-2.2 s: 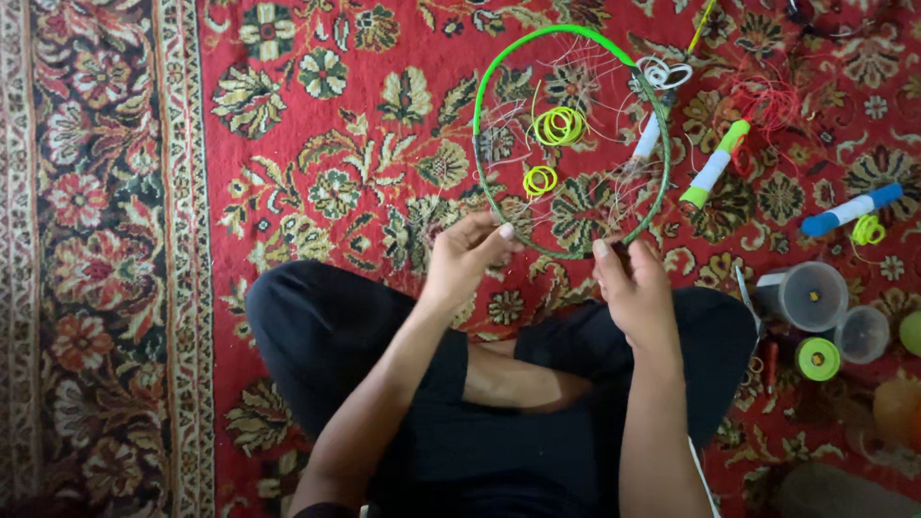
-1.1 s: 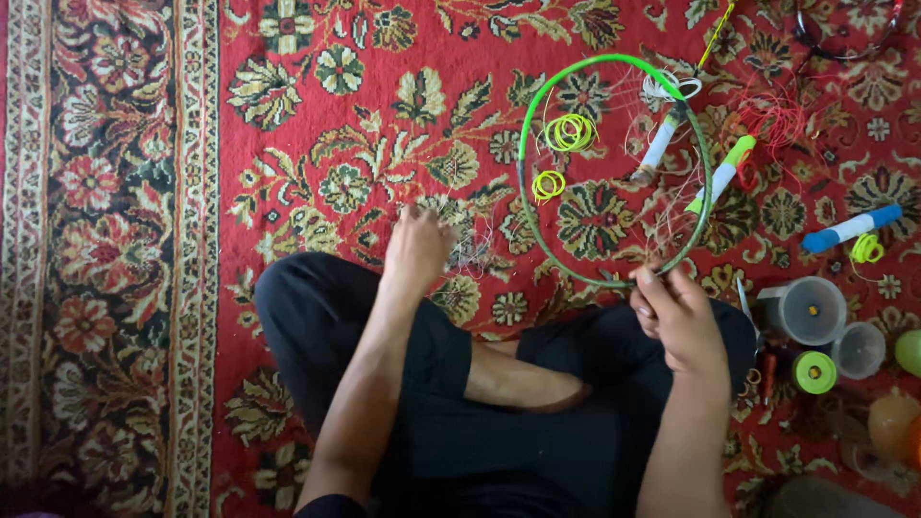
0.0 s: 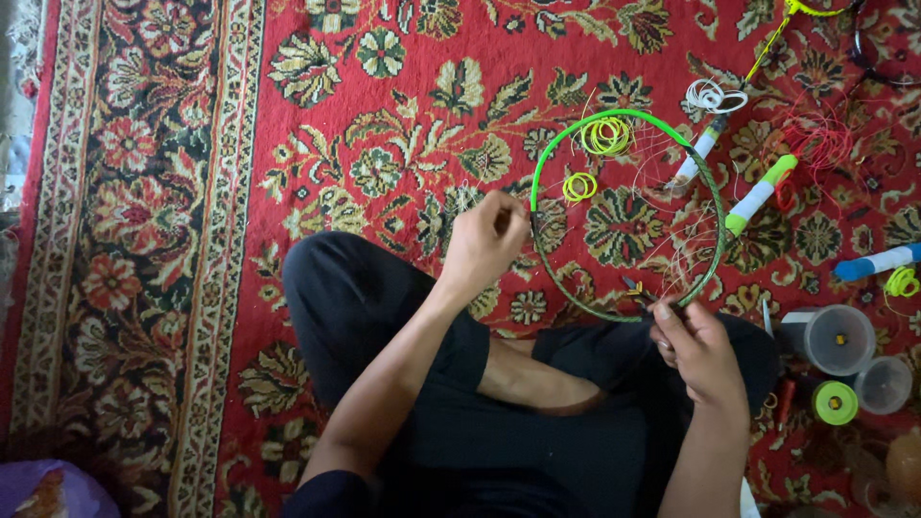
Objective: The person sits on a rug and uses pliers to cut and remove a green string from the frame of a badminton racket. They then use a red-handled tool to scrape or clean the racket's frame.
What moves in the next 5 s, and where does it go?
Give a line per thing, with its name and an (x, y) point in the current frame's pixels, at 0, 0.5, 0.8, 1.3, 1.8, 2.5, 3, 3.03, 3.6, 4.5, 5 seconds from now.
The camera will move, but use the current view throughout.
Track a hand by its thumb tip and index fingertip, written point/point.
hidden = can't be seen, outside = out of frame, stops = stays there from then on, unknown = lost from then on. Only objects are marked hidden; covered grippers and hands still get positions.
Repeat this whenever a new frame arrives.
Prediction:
green and black badminton racket with white grip: (662, 308) (659, 309) (663, 309) (671, 315) (698, 331) (676, 328) (676, 349) (679, 350) (679, 320) (693, 315) (688, 316)
left hand: (522, 214)/(525, 215) (516, 209)/(518, 210) (493, 192)/(504, 200) (458, 163)/(469, 203) (504, 186)/(502, 180) (524, 202)/(523, 206) (470, 178)/(471, 168) (481, 179)/(488, 176) (518, 203)/(522, 197) (523, 200)/(527, 199) (530, 207)/(533, 201)
right hand: (662, 308)/(653, 306) (658, 313)/(651, 309) (661, 309)/(654, 307) (668, 310)/(661, 310) (701, 328)/(689, 329) (673, 329)/(664, 330) (669, 348)/(662, 314) (669, 350)/(662, 309) (652, 325)/(716, 285) (668, 320)/(731, 284) (661, 322)/(724, 287)

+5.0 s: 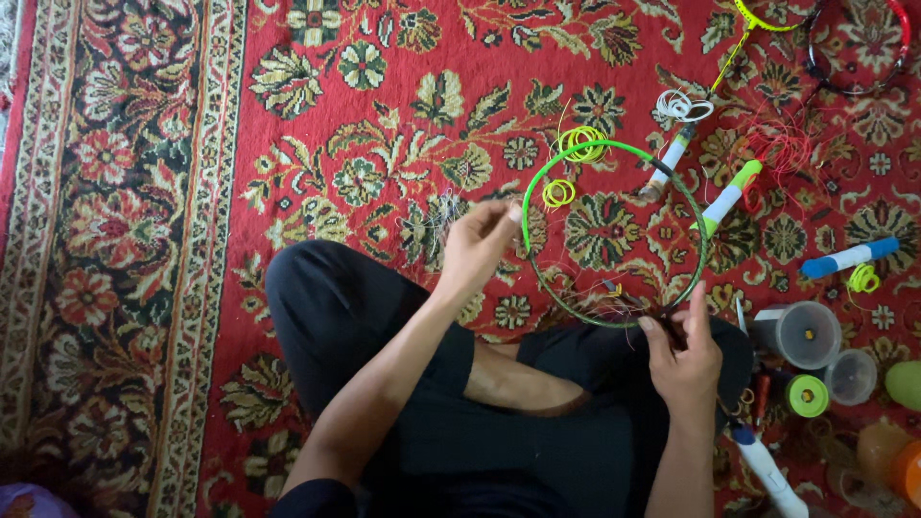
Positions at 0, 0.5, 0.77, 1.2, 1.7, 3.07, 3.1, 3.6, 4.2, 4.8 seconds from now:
green and black badminton racket with white grip: (666, 315) (667, 315) (657, 315) (643, 324) (677, 316) (659, 319) (660, 319) (668, 319) (660, 319) (674, 322)
left hand: (511, 212)/(514, 206) (521, 223)/(521, 219) (507, 219)/(511, 223) (488, 164)/(486, 208) (461, 174)/(432, 168) (524, 223)/(527, 223) (526, 224)/(528, 224) (516, 214)/(524, 220) (507, 205)/(519, 215) (511, 217)/(463, 182)
right hand: (641, 322)/(699, 286) (642, 323)/(701, 288) (631, 322)/(689, 288) (629, 335)/(684, 293) (657, 329)/(717, 293) (637, 324)/(698, 294) (636, 324)/(698, 294) (640, 327)/(700, 295) (635, 328)/(698, 297) (649, 325)/(714, 304)

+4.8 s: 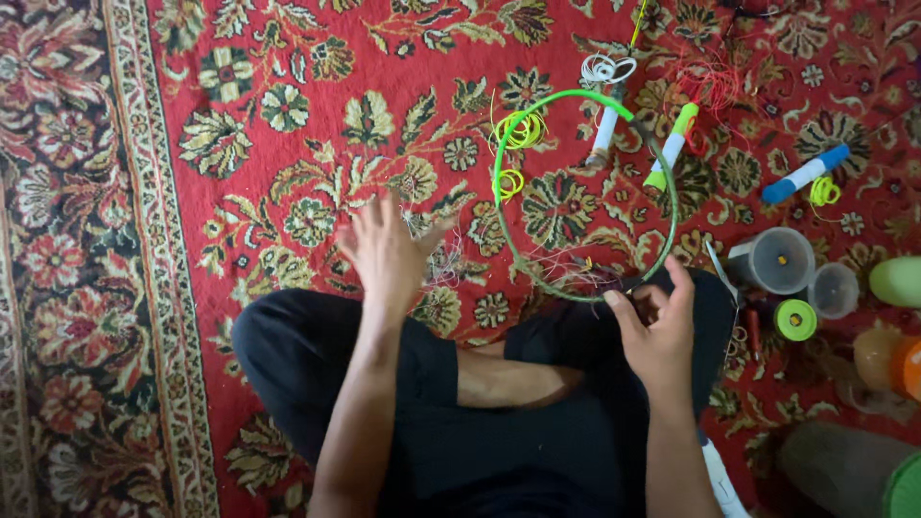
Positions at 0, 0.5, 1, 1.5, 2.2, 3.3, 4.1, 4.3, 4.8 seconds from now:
green and black badminton racket with white grip: (635, 288) (614, 280) (614, 272) (615, 268) (611, 267) (549, 260) (549, 247) (549, 245) (589, 217)
left hand: (453, 225)/(399, 202) (493, 264)/(490, 264) (499, 265)/(498, 267) (507, 278)/(506, 277) (493, 239)/(499, 229) (532, 269)/(530, 264) (517, 251)/(527, 254) (537, 262)/(544, 267) (466, 282)/(452, 290)
right hand: (612, 296)/(669, 260) (589, 290)/(648, 254) (587, 281)/(649, 246) (589, 276)/(650, 242) (584, 273)/(648, 242) (558, 290)/(569, 260) (568, 277)/(563, 262) (566, 275)/(561, 259) (603, 255)/(600, 232)

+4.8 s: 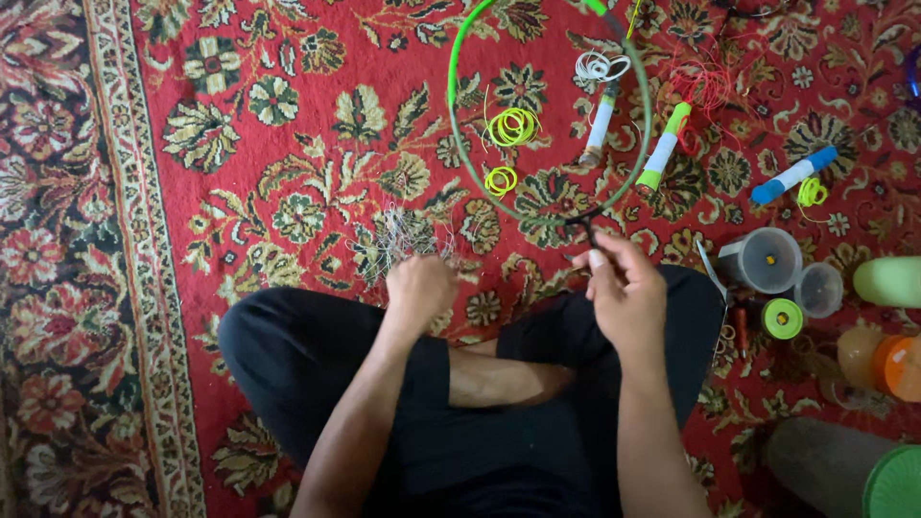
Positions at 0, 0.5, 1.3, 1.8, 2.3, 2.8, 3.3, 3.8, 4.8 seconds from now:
green and black badminton racket with white grip: (584, 220) (488, 210) (471, 86) (462, 89) stops
tangle of cut whitish string scraps: (407, 240) (407, 240) (407, 240) (410, 242) (413, 236) (405, 236) (415, 234) (426, 228) (422, 207)
left hand: (458, 282)/(444, 290) (360, 184)/(388, 186) (386, 139)/(371, 113) (359, 225)/(326, 203) (377, 188)/(328, 203) (397, 241)/(342, 218) (389, 275)/(378, 249) (477, 234)/(434, 177) (386, 189)/(403, 231)
right hand: (597, 257)/(594, 234) (549, 278)/(548, 249) (543, 174)/(539, 156) (468, 227)/(463, 218) (451, 317)/(449, 239) (420, 300)/(413, 210) (461, 218)/(462, 186) (516, 207)/(512, 196) (535, 283)/(559, 246)

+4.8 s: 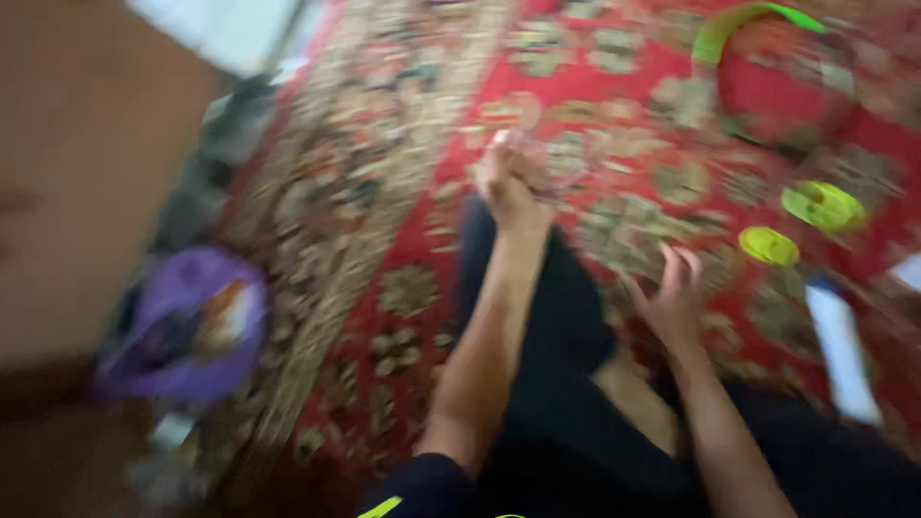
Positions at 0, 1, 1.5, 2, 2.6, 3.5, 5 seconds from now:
left hand: (503, 139)/(508, 182) (357, 164)/(349, 172) (467, 216)/(446, 212) (564, 222)/(536, 218) (551, 241)/(549, 213) (576, 242)/(570, 236) (366, 121)/(353, 126)
right hand: (627, 275)/(666, 243) (765, 425)/(775, 418) (611, 248)/(605, 232) (579, 230)/(577, 223) (603, 237)/(605, 213) (635, 219)/(632, 205) (877, 493)/(883, 494)

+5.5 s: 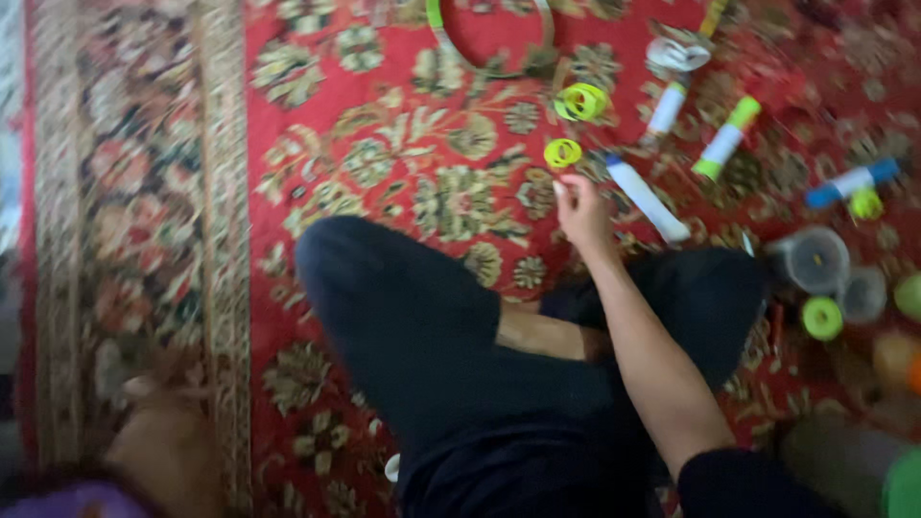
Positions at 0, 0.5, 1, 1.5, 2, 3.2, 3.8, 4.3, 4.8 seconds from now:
green and black badminton racket with white grip: (532, 70) (532, 70) (432, 123) (371, 200) (267, 283) (438, 124) (434, 139) (448, 165) (458, 172)
red-handled awl tool: (777, 325) (777, 325) (777, 325) (777, 325) (563, 245) (536, 98) (510, 175) (497, 181) (491, 185)
left hand: (164, 370)/(188, 384) (424, 161)/(423, 165) (422, 167)/(401, 148) (378, 223)/(378, 231) (292, 317)/(304, 335) (434, 180)/(448, 182) (428, 189)/(413, 143) (441, 208)/(432, 167) (450, 214)/(442, 173)
right hand: (560, 186)/(565, 179) (562, 195)/(579, 166) (606, 166)/(606, 148) (573, 149)/(579, 150) (518, 183)/(508, 171) (500, 97)/(493, 87) (459, 159)/(461, 142) (458, 170)/(455, 155) (466, 170)/(449, 166)

